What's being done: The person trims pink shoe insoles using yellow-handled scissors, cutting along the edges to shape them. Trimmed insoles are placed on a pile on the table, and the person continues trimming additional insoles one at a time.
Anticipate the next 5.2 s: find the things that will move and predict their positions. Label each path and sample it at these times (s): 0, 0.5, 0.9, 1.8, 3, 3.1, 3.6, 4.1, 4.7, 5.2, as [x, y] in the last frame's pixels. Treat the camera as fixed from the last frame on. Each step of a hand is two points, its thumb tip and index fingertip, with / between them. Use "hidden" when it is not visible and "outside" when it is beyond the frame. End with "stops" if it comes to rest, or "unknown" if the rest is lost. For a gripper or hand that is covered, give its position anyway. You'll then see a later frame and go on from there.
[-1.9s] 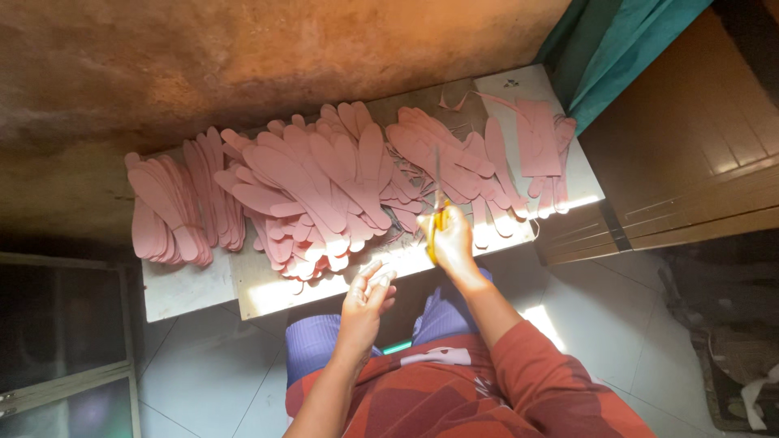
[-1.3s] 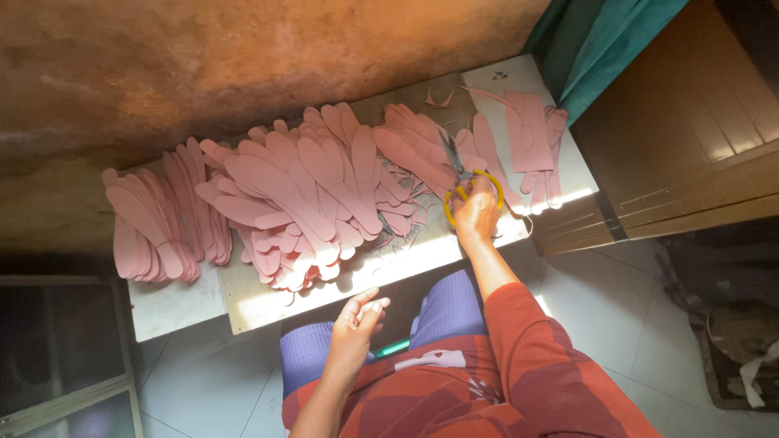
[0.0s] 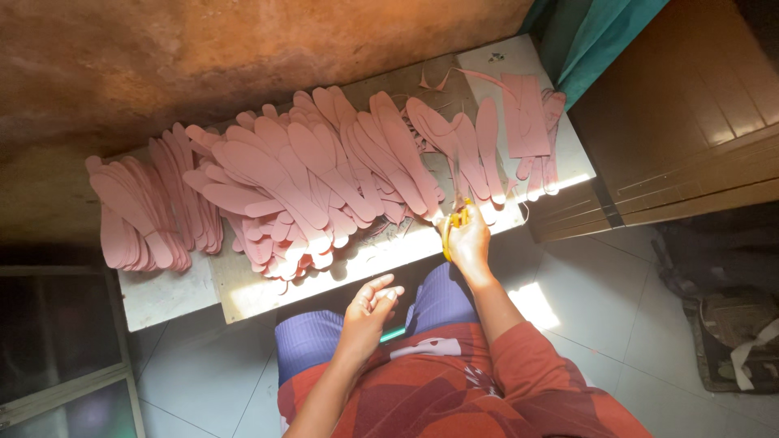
yellow-handled scissors: [455, 213] [500, 282] [441, 262] [388, 277] [397, 281] [397, 280] [403, 274] [416, 260] [421, 260] [454, 230]
pink shoe insole: [448, 164] [417, 258] [358, 329] [371, 336] [382, 342] [382, 341] [378, 340] [380, 330] [364, 330] [370, 325]
left hand: [394, 291]/[394, 274] [412, 297]/[398, 261] [348, 268]/[347, 258] [359, 259]/[357, 237] [373, 264]/[371, 247] [373, 264]/[372, 247] [374, 259]/[376, 241] [388, 247]/[392, 230] [393, 255]/[399, 240] [396, 261]/[402, 240]
right hand: [434, 209]/[456, 199] [462, 271]/[486, 272] [422, 271]/[416, 264] [379, 293]/[378, 285] [385, 300]/[382, 280] [386, 299]/[382, 279] [398, 292]/[393, 283] [411, 279]/[409, 279] [421, 282]/[422, 288] [427, 255]/[427, 244]

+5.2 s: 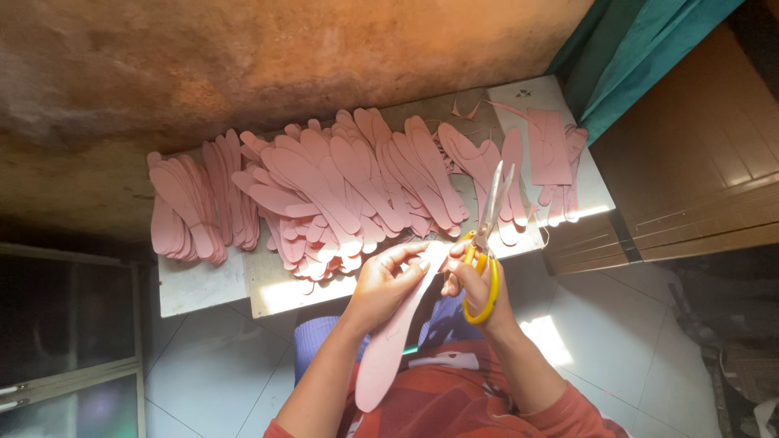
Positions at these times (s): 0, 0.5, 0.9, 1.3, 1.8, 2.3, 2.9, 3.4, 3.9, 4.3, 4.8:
yellow-handled scissors: [482, 242] [499, 245] [433, 283] [432, 288] [432, 291] [433, 290] [440, 287] stops
pink shoe insole: [396, 326] [381, 302] [333, 288] [336, 299] [340, 306] [340, 303] [344, 299] [341, 293] [338, 283] [346, 260] [340, 255]
left hand: [425, 267]/[431, 249] [443, 281]/[447, 258] [393, 254]/[398, 236] [399, 260]/[400, 241] [401, 266]/[409, 257] [402, 262]/[406, 247] [410, 267]/[419, 258] [413, 267]/[419, 255] [414, 266]/[422, 263] [420, 262]/[409, 242] [423, 262]/[418, 255]
right hand: [454, 264]/[455, 254] [454, 250]/[471, 245] [433, 290]/[414, 292] [429, 298]/[412, 292] [427, 300]/[416, 305] [430, 300]/[424, 313] [440, 300]/[422, 294] [443, 302]/[427, 302] [446, 305]/[440, 311] [434, 301]/[431, 305] [443, 305]/[428, 301]

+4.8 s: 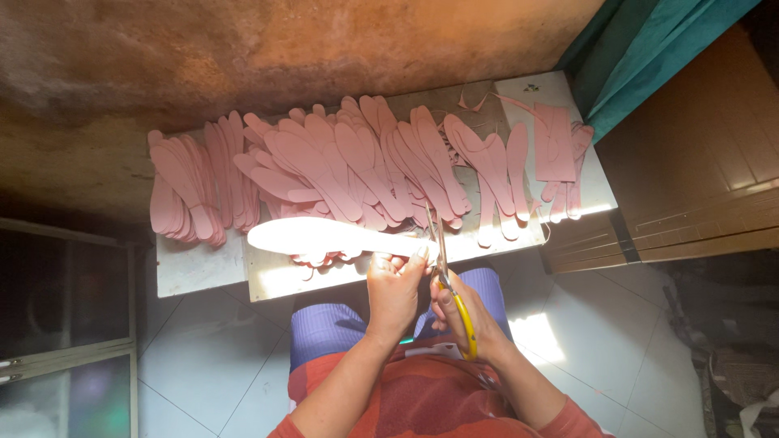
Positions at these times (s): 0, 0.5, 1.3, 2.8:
yellow-handled scissors: [444, 277] [443, 277] [442, 281] [536, 252]
pink shoe insole: [341, 240] [348, 214] [390, 198] [453, 210]
left hand: [424, 250]/[419, 243] [420, 253]/[403, 239] [400, 250]/[404, 236] [433, 272]/[428, 237]
right hand: [443, 292]/[427, 289] [447, 287]/[429, 298] [441, 288]/[431, 305] [494, 251]/[522, 245]

